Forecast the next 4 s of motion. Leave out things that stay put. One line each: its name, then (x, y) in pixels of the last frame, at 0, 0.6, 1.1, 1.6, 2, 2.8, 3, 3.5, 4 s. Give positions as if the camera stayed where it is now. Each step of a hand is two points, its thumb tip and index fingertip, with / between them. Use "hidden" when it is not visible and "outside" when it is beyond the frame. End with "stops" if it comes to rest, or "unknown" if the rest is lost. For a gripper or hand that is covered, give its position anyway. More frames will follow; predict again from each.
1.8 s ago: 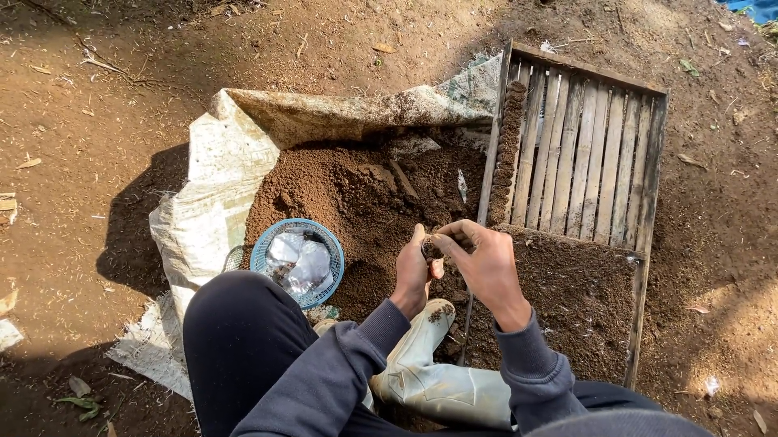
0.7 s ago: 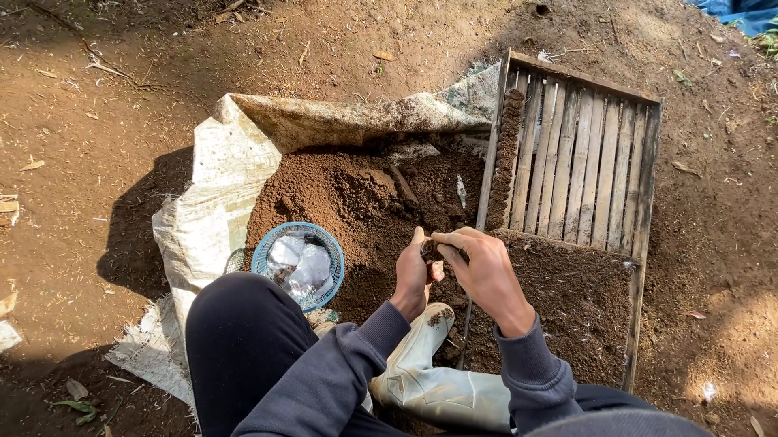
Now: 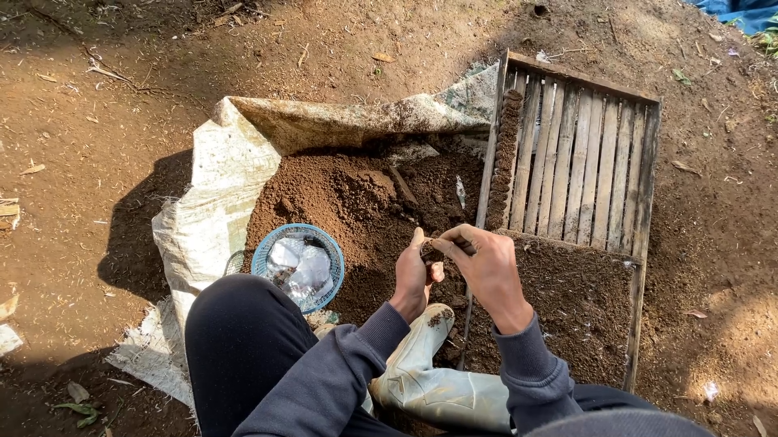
small soil-filled plastic bag: (432, 251) (429, 248) (428, 245) (434, 248) (427, 244) (463, 235) (448, 243) (433, 236) (433, 238)
left hand: (417, 230)/(428, 249) (414, 224)/(433, 244) (413, 226)/(428, 245) (422, 215)/(439, 238) (414, 219)/(431, 242) (416, 233)/(423, 227) (425, 225)/(447, 239) (416, 220)/(433, 235) (416, 221)/(434, 236)
right hand: (440, 238)/(438, 240) (441, 242)/(440, 240) (446, 252)/(435, 252) (427, 246)/(437, 236) (440, 250)/(433, 249) (449, 242)/(464, 227) (435, 255)/(443, 231) (434, 260)/(438, 242) (431, 258)/(434, 243)

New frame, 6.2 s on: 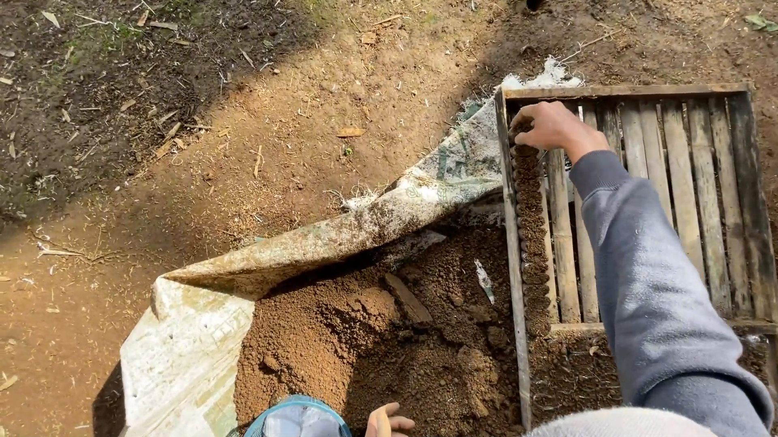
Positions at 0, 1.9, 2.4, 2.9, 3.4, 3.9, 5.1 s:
small soil-filled plastic bag: (524, 131) (524, 147) stops
right hand: (516, 139)/(509, 129) (513, 144)/(510, 139) (515, 141)/(512, 136) (527, 121)/(529, 124) (481, 379)/(474, 356) outside (358, 413)/(366, 422)

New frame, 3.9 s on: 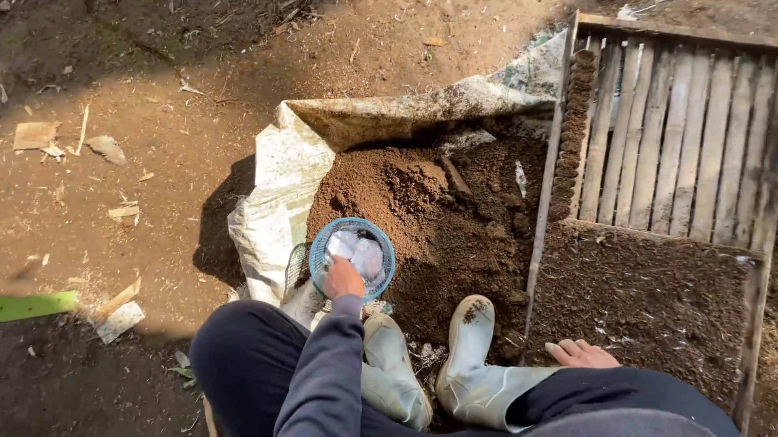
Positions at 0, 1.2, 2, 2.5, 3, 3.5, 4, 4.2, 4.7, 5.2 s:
small clear plastic bag: hidden (417, 213) (468, 252) (474, 263) (482, 246) (475, 251) stops
small clear plastic bag: hidden (414, 226) (470, 259) (478, 270) (477, 266) (477, 262) (474, 263) (472, 257) (483, 262) hidden
left hand: (343, 265)/(339, 265) (408, 205)/(415, 208) (470, 244)/(465, 253) (471, 255)/(466, 259) (487, 258)/(477, 255) (472, 258)/(472, 264) (468, 254)/(469, 262) (469, 255)/(469, 268) (467, 257)/(467, 265) (468, 256)/(469, 262)
right hand: (551, 377)/(546, 345) (411, 232)/(414, 242) (473, 248)/(476, 247) (487, 240)/(481, 229) (491, 249)/(486, 241) (482, 244)/(477, 243) (481, 245)/(477, 238) (476, 242)/(473, 255) (496, 239)/(488, 241) (479, 245)/(474, 247)

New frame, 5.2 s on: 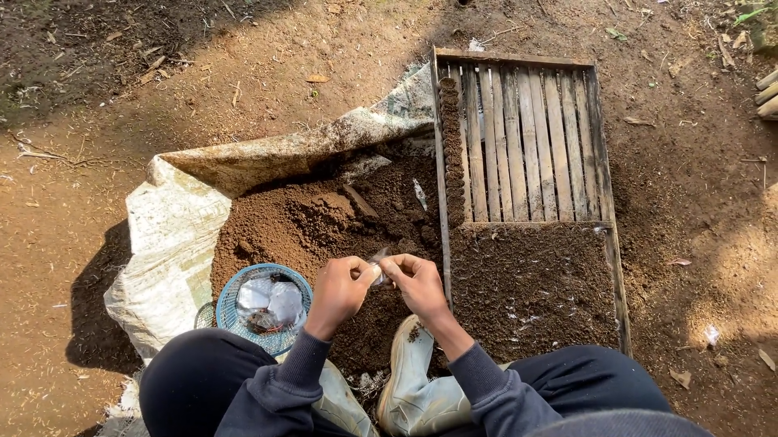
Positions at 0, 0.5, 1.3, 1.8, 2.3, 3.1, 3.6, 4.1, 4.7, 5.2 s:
small clear plastic bag: (379, 267) (368, 275) (375, 272) (374, 274) (377, 274) (377, 275) (372, 272) (381, 262) (380, 258) (391, 253)
left hand: (372, 275)/(375, 280) (362, 260)/(365, 268) (370, 268)/(373, 271) (368, 266)/(371, 269) (371, 267)/(372, 270) (371, 268)/(373, 270) (363, 257)/(368, 260) (371, 257)/(370, 256) (378, 257)/(381, 266) (393, 266)/(398, 260)
right hand: (381, 262)/(379, 264) (374, 271)/(371, 270) (379, 262)/(379, 266) (378, 264)/(375, 261) (380, 262)/(379, 265) (378, 262)/(378, 269) (377, 266)/(375, 262) (385, 258)/(386, 261) (379, 261)/(378, 254) (400, 251)/(403, 246)

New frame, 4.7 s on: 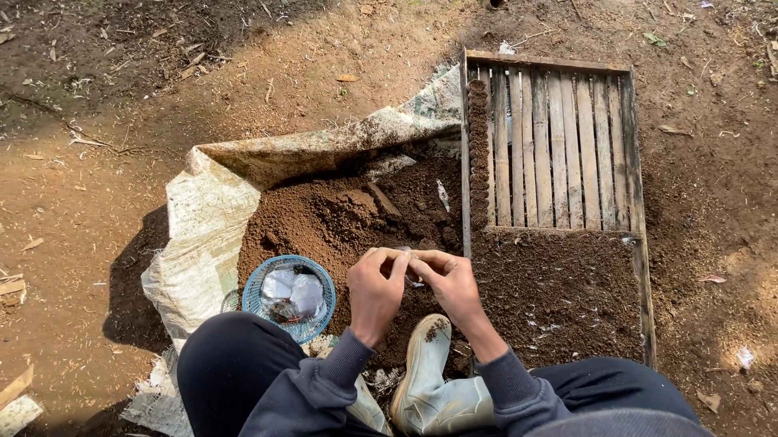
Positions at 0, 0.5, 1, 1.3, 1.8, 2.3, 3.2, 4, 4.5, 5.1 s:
small clear plastic bag: (405, 255) (416, 251) (395, 251) (394, 240) (383, 256) (388, 265) stops
left hand: (403, 254)/(405, 263) (418, 263)/(423, 259) (396, 254)/(395, 247) (398, 246)/(391, 238) (381, 259)/(381, 248) (376, 263)/(381, 263) (381, 264)/(388, 272) (382, 273)/(387, 262) (377, 270)/(386, 260) (382, 269)/(380, 259)
right hand: (403, 258)/(402, 251) (425, 249)/(428, 245) (398, 272)/(395, 270) (399, 272)/(395, 270) (386, 309)/(375, 297) (397, 262)/(389, 256) (399, 273)/(399, 269) (392, 323)/(391, 314) (407, 271)/(394, 257) (399, 272)/(399, 268)

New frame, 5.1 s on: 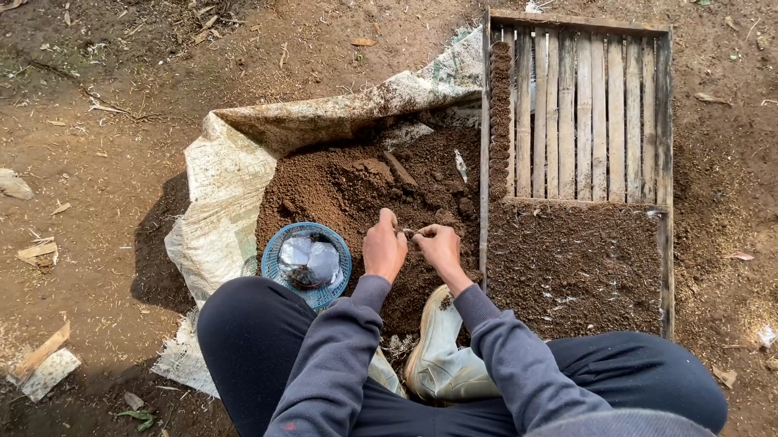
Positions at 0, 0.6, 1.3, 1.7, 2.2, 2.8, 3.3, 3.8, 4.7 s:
small clear plastic bag: (402, 231) (398, 223) (409, 228) (411, 226) (414, 228) (352, 205) (346, 207) (387, 217) (416, 237)
left hand: (398, 236)/(396, 226) (386, 206)/(408, 229) (396, 209)/(419, 229) (404, 207)/(420, 225) (408, 211)/(424, 232) (330, 196)/(358, 202) (326, 197)/(350, 204) (371, 203)/(394, 214) (404, 221)/(420, 237)
right hand: (414, 240)/(414, 236) (406, 230)/(407, 228) (432, 229)/(413, 213) (411, 242)/(413, 237) (422, 224)/(417, 219) (396, 238)/(389, 225) (362, 219)/(356, 204) (419, 272)/(420, 261) (423, 235)/(424, 227)

